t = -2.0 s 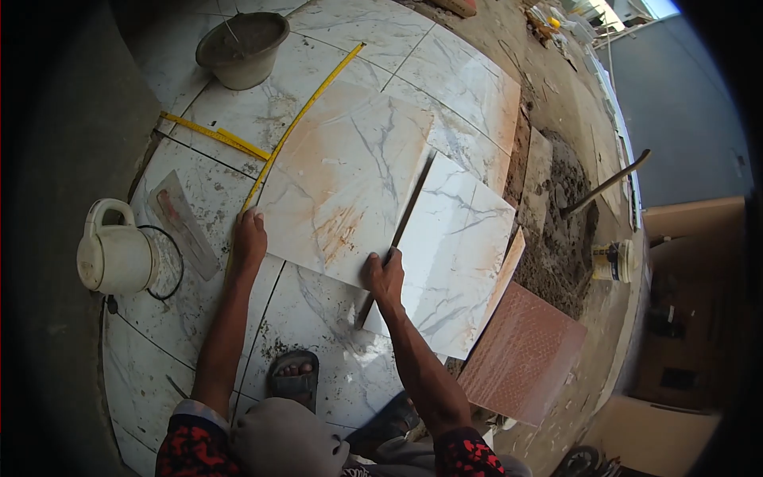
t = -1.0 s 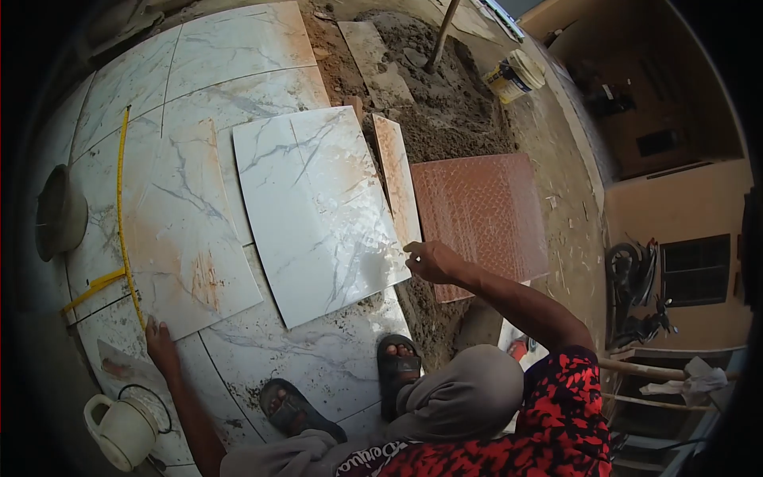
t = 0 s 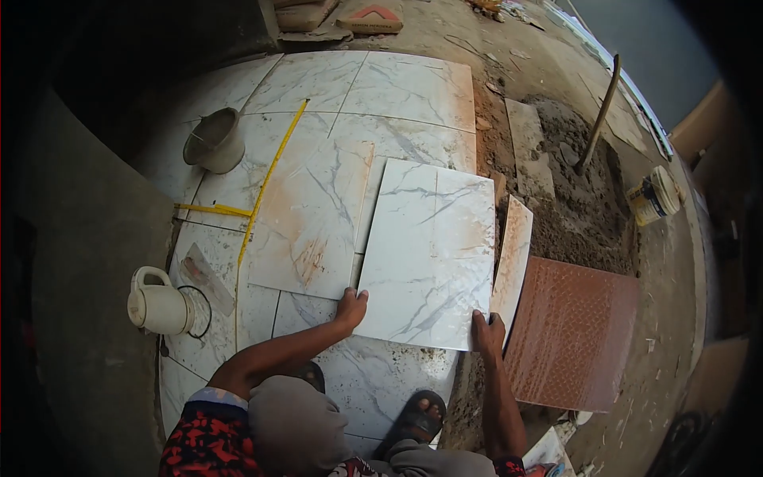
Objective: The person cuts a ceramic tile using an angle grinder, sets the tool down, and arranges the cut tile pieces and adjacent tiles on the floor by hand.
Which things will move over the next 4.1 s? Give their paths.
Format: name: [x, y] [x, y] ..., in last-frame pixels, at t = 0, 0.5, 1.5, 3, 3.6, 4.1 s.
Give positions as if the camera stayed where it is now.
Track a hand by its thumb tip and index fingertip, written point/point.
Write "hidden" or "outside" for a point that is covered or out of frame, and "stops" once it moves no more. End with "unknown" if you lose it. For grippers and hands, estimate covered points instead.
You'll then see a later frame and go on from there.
white marble tile with grey veins: [429, 253] [376, 237] [298, 245] [292, 243] [296, 238] [296, 238]
left hand: [364, 290]/[357, 295] [292, 280]/[296, 292] [239, 287]/[241, 295] [350, 338]/[351, 334] [448, 310]/[475, 270] [455, 305]/[478, 262]
right hand: [478, 312]/[484, 318] [430, 301]/[431, 309] [340, 330]/[349, 312] [597, 395]/[596, 399] [608, 369]/[624, 365] [613, 353]/[630, 350]

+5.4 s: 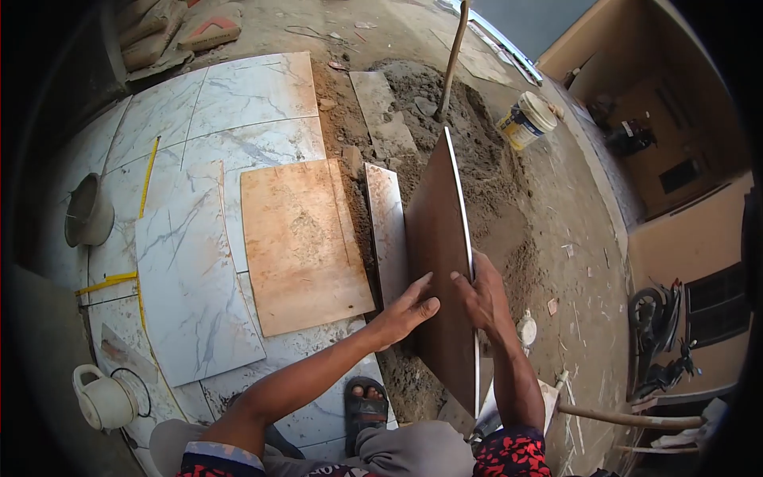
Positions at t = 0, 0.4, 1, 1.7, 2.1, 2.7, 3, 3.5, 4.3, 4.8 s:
muddy white marble tile with brown back: [441, 268] [426, 291] [401, 287] [388, 284] [372, 286] [324, 269] [321, 267] [306, 260] [310, 264] [301, 271]
left hand: [432, 299]/[425, 277] [416, 303]/[424, 292] [375, 300]/[396, 291] [384, 313]/[371, 276] [348, 319]/[335, 274] [266, 292]/[257, 255] [252, 292]/[249, 261] [238, 286]/[236, 276] [237, 288]/[236, 282] [236, 291]/[227, 282]
right hand: [456, 274]/[465, 249] [429, 291]/[428, 269] [422, 360]/[414, 364] [408, 348]/[401, 344] [431, 342]/[413, 343] [414, 308]/[402, 318] [408, 314]/[399, 317] [399, 318]/[392, 320] [420, 320]/[416, 326] [420, 312]/[416, 311]

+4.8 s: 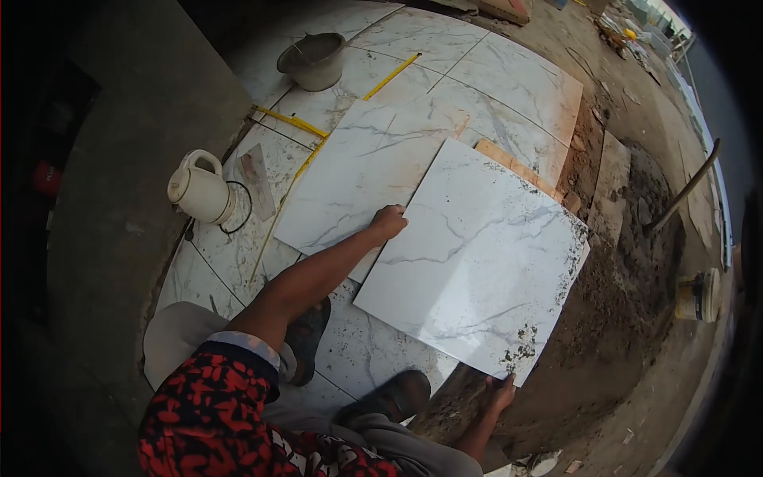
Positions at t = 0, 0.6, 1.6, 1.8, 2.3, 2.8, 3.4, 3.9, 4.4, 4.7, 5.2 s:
white marble tile with grey veins: [355, 176] [355, 176] [364, 191] [364, 188] [362, 187] stops
left hand: [405, 223]/[403, 210] [331, 249]/[328, 243] [305, 248]/[311, 254] [304, 248]/[311, 251] [294, 240]/[300, 243] [295, 240]/[298, 242] [296, 242]/[297, 243] [296, 242]/[297, 242] [306, 263]/[310, 264] [352, 285]/[355, 282] [383, 280]/[388, 274]
right hand: [514, 375]/[511, 371] [512, 378]/[504, 372] [455, 348]/[441, 349] [459, 351]/[444, 351] [469, 360]/[456, 358] [460, 358]/[452, 357] [454, 353]/[447, 354] [453, 352]/[447, 355] [498, 376]/[492, 374] [534, 382]/[543, 387] [544, 352]/[549, 356]

